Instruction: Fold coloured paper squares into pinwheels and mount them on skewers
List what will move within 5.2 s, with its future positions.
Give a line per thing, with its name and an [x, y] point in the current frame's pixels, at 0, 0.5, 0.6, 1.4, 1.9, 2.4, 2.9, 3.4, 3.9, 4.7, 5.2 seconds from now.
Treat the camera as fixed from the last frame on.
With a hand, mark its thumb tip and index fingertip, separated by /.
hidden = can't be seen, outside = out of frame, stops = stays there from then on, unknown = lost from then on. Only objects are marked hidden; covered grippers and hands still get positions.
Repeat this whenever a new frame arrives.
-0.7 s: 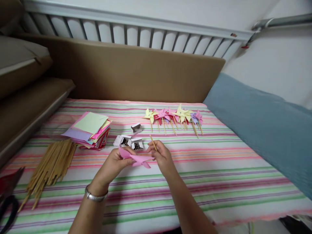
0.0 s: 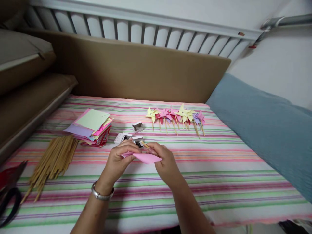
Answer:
wooden skewer: [147, 146] [141, 149] stops
right hand: [151, 151]/[144, 148] [148, 154]/[139, 147] [146, 153]/[139, 148] [148, 154]/[141, 150] [146, 152]/[141, 150] [147, 153]/[141, 150] [146, 155]/[141, 152] stops

